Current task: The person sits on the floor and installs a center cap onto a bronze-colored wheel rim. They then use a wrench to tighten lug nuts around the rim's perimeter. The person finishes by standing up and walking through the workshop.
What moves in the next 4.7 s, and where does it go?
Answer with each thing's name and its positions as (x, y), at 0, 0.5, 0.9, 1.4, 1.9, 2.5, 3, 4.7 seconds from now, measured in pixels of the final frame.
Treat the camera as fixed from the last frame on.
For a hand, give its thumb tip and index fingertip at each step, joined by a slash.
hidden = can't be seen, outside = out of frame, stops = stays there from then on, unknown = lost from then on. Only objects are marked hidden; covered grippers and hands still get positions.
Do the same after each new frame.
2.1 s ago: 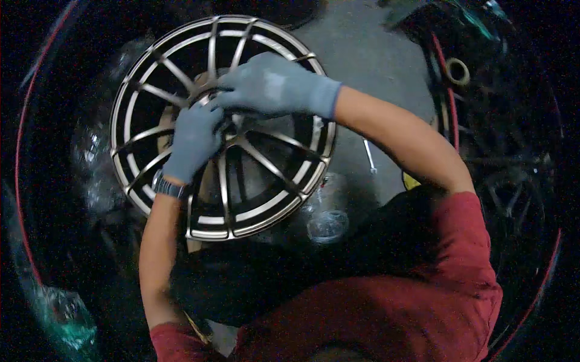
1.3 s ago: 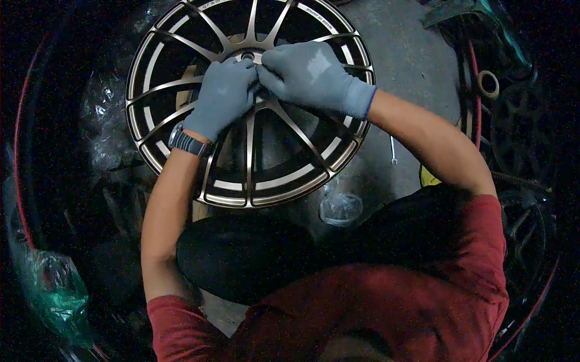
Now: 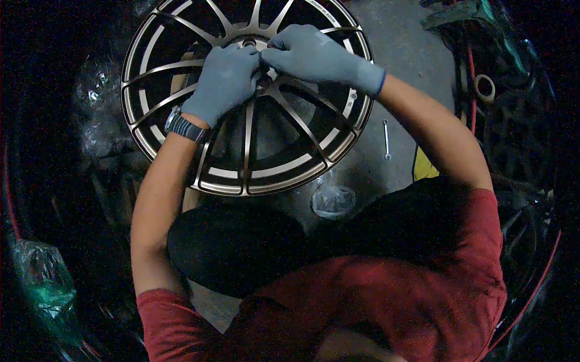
left hand: (257, 72)/(259, 62) (258, 72)/(257, 61) (253, 65)/(254, 58) (253, 66)/(259, 58) (244, 77)/(260, 66) (252, 74)/(255, 62) (248, 62)/(248, 47) (237, 51)/(231, 42)
right hand: (260, 55)/(276, 53) (289, 64)/(261, 56) (280, 66)/(252, 60) (291, 59)/(255, 54) (275, 70)/(258, 62) (281, 73)/(262, 60) (272, 62)/(255, 46) (252, 37)/(239, 26)

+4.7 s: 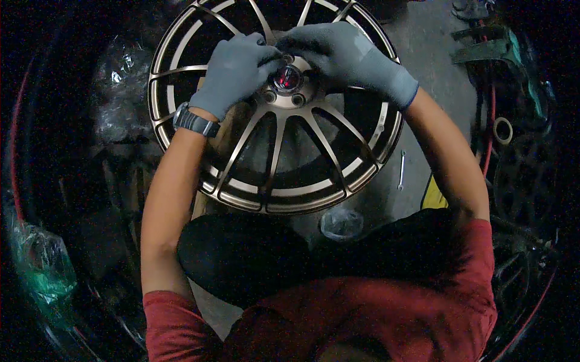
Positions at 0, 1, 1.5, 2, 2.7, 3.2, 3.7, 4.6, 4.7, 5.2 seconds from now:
bronze wheel rim: (279, 91) (278, 88) (277, 89) (278, 87) (280, 85) (253, 108) stops
round center cap with red logo: (286, 79) (288, 76) (291, 77) (289, 76) (286, 74) hidden hidden (225, 87) stops
valve stem with red cap: hidden hidden hidden hidden hidden hidden hidden (410, 149) (416, 171) (415, 198)
left hand: (274, 63)/(270, 52) (275, 61)/(275, 51) (274, 62)/(273, 49) (276, 62)/(276, 53) (274, 55)/(273, 43) (353, 75)/(354, 66) (376, 89)/(375, 79) (421, 163)/(437, 149) (418, 184)/(433, 170) (412, 206)/(417, 199)
right hand: (296, 54)/(283, 39) (310, 53)/(297, 42) (297, 55)/(291, 43) (295, 54)/(290, 39) (304, 52)/(286, 36) (494, 47)/(483, 39) (368, 172)/(368, 165) (418, 157)/(410, 150) (421, 172)/(412, 165) (424, 200)/(411, 196)

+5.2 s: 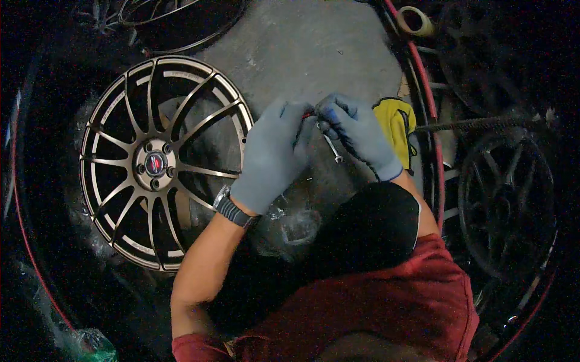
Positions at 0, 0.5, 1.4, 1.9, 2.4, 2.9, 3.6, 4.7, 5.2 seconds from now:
valve stem with red cap: (311, 114) (311, 110) (311, 111) (308, 114) (304, 110) (301, 106) (292, 106) stops
small silver valve nut: (318, 111) (318, 111) (317, 112) (315, 111) (313, 110) (310, 104) stops
left hand: (308, 123)/(306, 112) (300, 117)/(300, 114) (297, 115)/(297, 116) (298, 113)/(296, 117) (291, 111)/(290, 117) (290, 109)/(288, 114) (296, 108)/(297, 110) stops
right hand: (327, 107)/(316, 116) (325, 112)/(315, 108) (321, 121)/(313, 112) (319, 120)/(313, 113) (316, 109)/(310, 107) (312, 116)/(305, 104) (313, 108)/(307, 100) stops

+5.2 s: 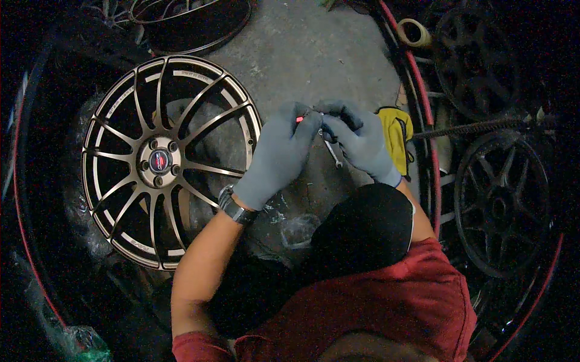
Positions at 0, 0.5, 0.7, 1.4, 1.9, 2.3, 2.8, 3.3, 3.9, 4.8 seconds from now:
valve stem with red cap: (305, 118) (303, 118) (311, 117) (277, 62) (257, 103) (252, 113) (236, 124) (228, 136) (247, 142) (248, 143)
small silver valve nut: (321, 114) (321, 115) (319, 116) (285, 64) (266, 99) (275, 98) (256, 109) (259, 106) hidden hidden
left hand: (312, 118)/(307, 123) (311, 117)/(305, 121) (309, 114)/(303, 124) (272, 78)/(272, 72) (247, 101)/(252, 118) (254, 102)/(257, 115) (231, 116)/(237, 127) (211, 139)/(229, 158) (243, 148)/(240, 144) (238, 151)/(235, 136)
right hand: (326, 119)/(320, 114) (325, 119)/(317, 112) (326, 118)/(318, 112) (290, 68)/(287, 70) (275, 99)/(260, 92) (286, 99)/(269, 91) (269, 109)/(250, 106) (265, 112)/(257, 104) (285, 127)/(282, 128) (278, 140)/(277, 145)

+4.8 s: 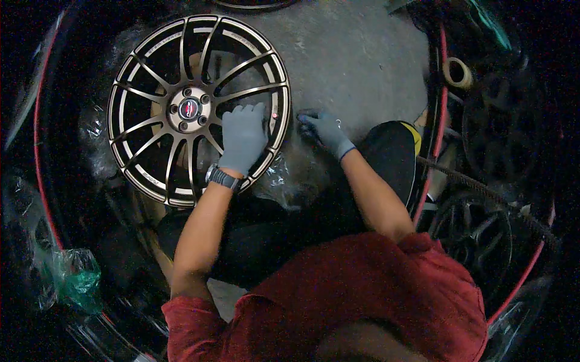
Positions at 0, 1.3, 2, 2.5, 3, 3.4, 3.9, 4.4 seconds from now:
right hand: (299, 117)/(296, 121) (281, 129)/(275, 123) (278, 123)/(273, 113) (279, 122)/(272, 113) (273, 131)/(269, 123) (279, 121)/(276, 117) (270, 130)/(266, 121) (277, 119)/(271, 111)

